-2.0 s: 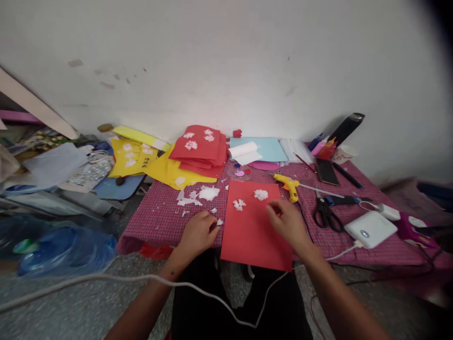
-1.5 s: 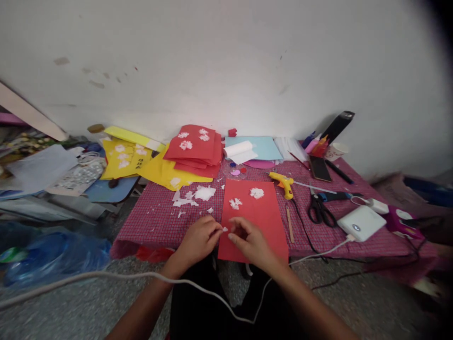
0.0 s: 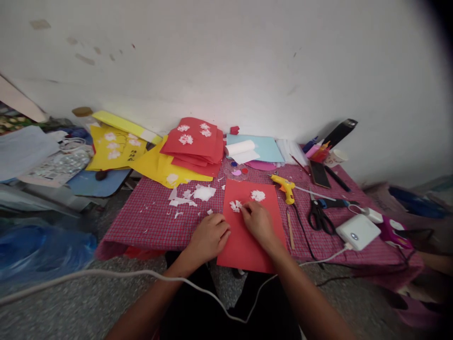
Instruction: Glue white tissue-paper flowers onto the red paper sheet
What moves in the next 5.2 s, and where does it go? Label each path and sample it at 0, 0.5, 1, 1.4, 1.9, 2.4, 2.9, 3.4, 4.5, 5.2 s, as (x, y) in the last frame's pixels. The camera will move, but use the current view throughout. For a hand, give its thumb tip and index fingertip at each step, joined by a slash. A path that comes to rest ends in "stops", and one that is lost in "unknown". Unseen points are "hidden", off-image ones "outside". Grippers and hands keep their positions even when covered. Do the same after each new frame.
small white tissue petal: (210, 212) (210, 212) (212, 212) (229, 223) (239, 222) (241, 208) (240, 208) (239, 208) (240, 209) hidden
left hand: (229, 231)/(229, 233) (203, 220)/(205, 218) (210, 213)/(210, 218) (226, 228)/(228, 230) (230, 229)/(235, 226) (234, 215)/(239, 210) (234, 211)/(234, 212) (233, 212)/(235, 211) (220, 206)/(225, 204) (178, 195)/(181, 192)
right hand: (244, 207)/(242, 210) (251, 219)/(249, 218) (249, 222)/(245, 223) (235, 228)/(230, 227) (244, 225)/(240, 225) (246, 212)/(242, 213) (244, 210)/(240, 211) (245, 212)/(241, 211) (255, 221)/(250, 223) (253, 222)/(250, 223)

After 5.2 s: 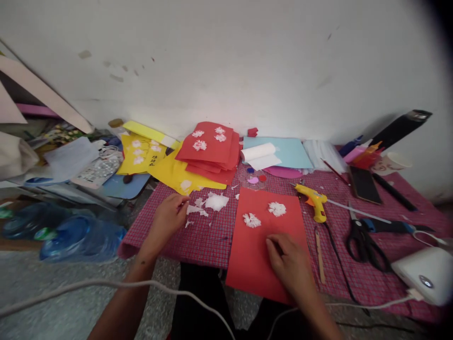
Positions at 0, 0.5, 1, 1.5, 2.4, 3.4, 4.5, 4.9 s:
wooden stick tool: (320, 257) (320, 257) (320, 257) (320, 257) (320, 257) (303, 242) (281, 202) (283, 201)
white tissue paper square: hidden hidden hidden (204, 202) (245, 253) (258, 201) (251, 194) (252, 194)
left hand: (188, 204)/(191, 201) (209, 209)/(210, 205) (208, 205)/(210, 209) (203, 202)/(206, 205) (247, 255)/(248, 251) (258, 200)/(255, 201) (252, 192)/(254, 193) (252, 192)/(254, 193)
right hand: (269, 242)/(266, 241) (269, 241)/(267, 241) (269, 241)/(267, 242) (269, 241)/(267, 242) (247, 250)/(249, 257) (313, 245)/(302, 232) (270, 201)/(265, 198) (271, 200)/(267, 197)

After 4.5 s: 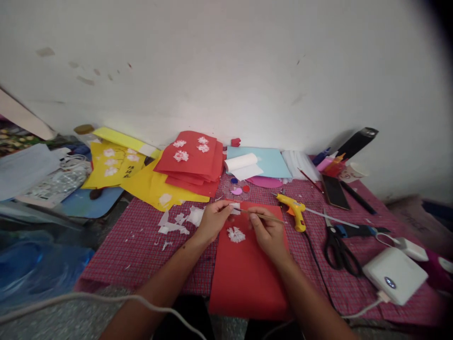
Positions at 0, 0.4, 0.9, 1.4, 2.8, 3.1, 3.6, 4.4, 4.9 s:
wooden stick tool: (263, 216) (265, 216) (268, 211) (266, 209) (264, 210) (264, 211) (262, 211) (262, 209) (272, 206)
white tissue paper square: (234, 208) (235, 209) (238, 209) (240, 213) (243, 217) (243, 216) (241, 214) (240, 215) (235, 219)
left hand: (235, 206)/(237, 206) (235, 206)/(238, 207) (237, 210)/(239, 205) (240, 213)/(242, 208) (243, 216)/(247, 216) (241, 217)/(245, 217) (241, 215)/(241, 210) (240, 214)/(238, 215) (215, 200)/(218, 195)
right hand: (253, 216)/(248, 213) (254, 215)/(250, 212) (258, 209)/(255, 208) (255, 208)/(252, 210) (253, 209)/(251, 216) (252, 209)/(250, 218) (253, 210)/(250, 214) (256, 207)/(253, 211) (266, 203)/(264, 210)

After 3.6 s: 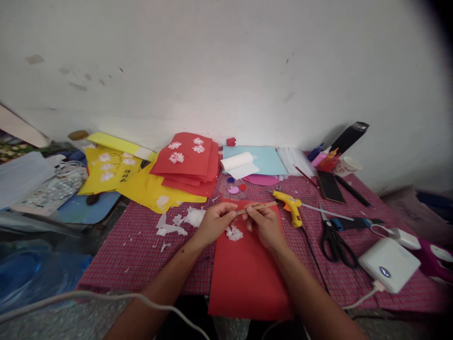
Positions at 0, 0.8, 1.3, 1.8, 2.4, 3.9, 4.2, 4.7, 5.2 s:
wooden stick tool: (258, 208) (258, 206) (268, 203) (261, 205) (262, 205) (262, 207) (257, 212) stops
white tissue paper square: hidden hidden hidden hidden (194, 218) (199, 211) (224, 210) (225, 212) (228, 214)
left hand: (237, 213)/(237, 208) (236, 213)/(235, 213) (211, 199)/(214, 195) (206, 212)/(207, 210) (195, 221)/(200, 214) (200, 211)/(199, 213) (228, 214)/(224, 212) (228, 216)/(227, 211) (230, 218)/(230, 211)
right hand: (248, 207)/(246, 212) (251, 204)/(249, 209) (261, 200)/(259, 207) (258, 201)/(258, 210) (258, 202)/(257, 210) (255, 206)/(252, 206) (249, 212)/(246, 210) (246, 211)/(243, 212) (249, 209)/(247, 211)

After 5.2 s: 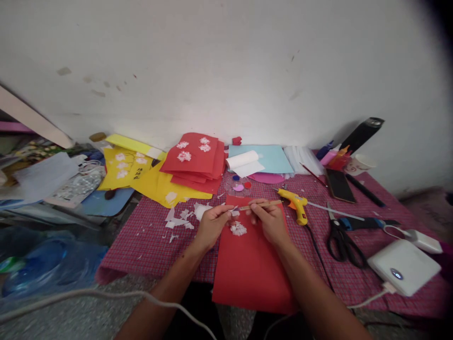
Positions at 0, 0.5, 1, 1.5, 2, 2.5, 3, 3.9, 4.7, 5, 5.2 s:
wooden stick tool: (259, 205) (257, 207) (257, 207) (256, 207) (256, 208) (257, 206) (269, 200) stops
left hand: (234, 212)/(234, 207) (235, 214)/(237, 210) (236, 216)/(239, 214) (238, 217)/(241, 216) (238, 219)/(241, 212) (235, 215)/(237, 211) (232, 209)/(237, 199) (195, 216)/(199, 215) (198, 216)/(200, 219) (195, 215)/(199, 218) (196, 216)/(197, 221)
right hand: (252, 205)/(250, 206) (250, 207)/(247, 207) (249, 210)/(246, 209) (247, 207)/(247, 217) (247, 208)/(248, 213) (251, 205)/(248, 207) (264, 197)/(262, 200) (261, 199)/(260, 201) stops

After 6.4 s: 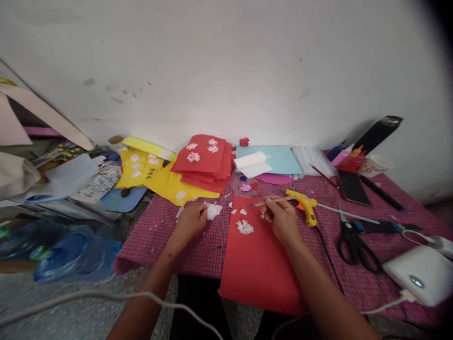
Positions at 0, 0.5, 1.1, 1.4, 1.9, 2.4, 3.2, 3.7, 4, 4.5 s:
wooden stick tool: (273, 201) (273, 202) (270, 205) (268, 205) (267, 206) (265, 207) stops
white tissue paper square: (210, 210) (208, 209) (227, 207) (236, 208) (238, 210) (238, 211) (242, 211) stops
left hand: (205, 210)/(207, 215) (205, 212)/(207, 217) (226, 207)/(223, 206) (235, 208)/(232, 207) (237, 213)/(237, 207) (238, 211)/(235, 207) (241, 212)/(241, 211) (241, 213)/(243, 214) (244, 216)/(246, 215) (241, 213)/(242, 211)
right hand: (267, 199)/(265, 202) (267, 199)/(265, 202) (263, 206)/(260, 204) (261, 206)/(257, 204) (258, 206)/(255, 205) (256, 208)/(253, 210) (253, 207)/(251, 214) (253, 208)/(252, 212) (252, 207)/(253, 215) (255, 207)/(252, 208)

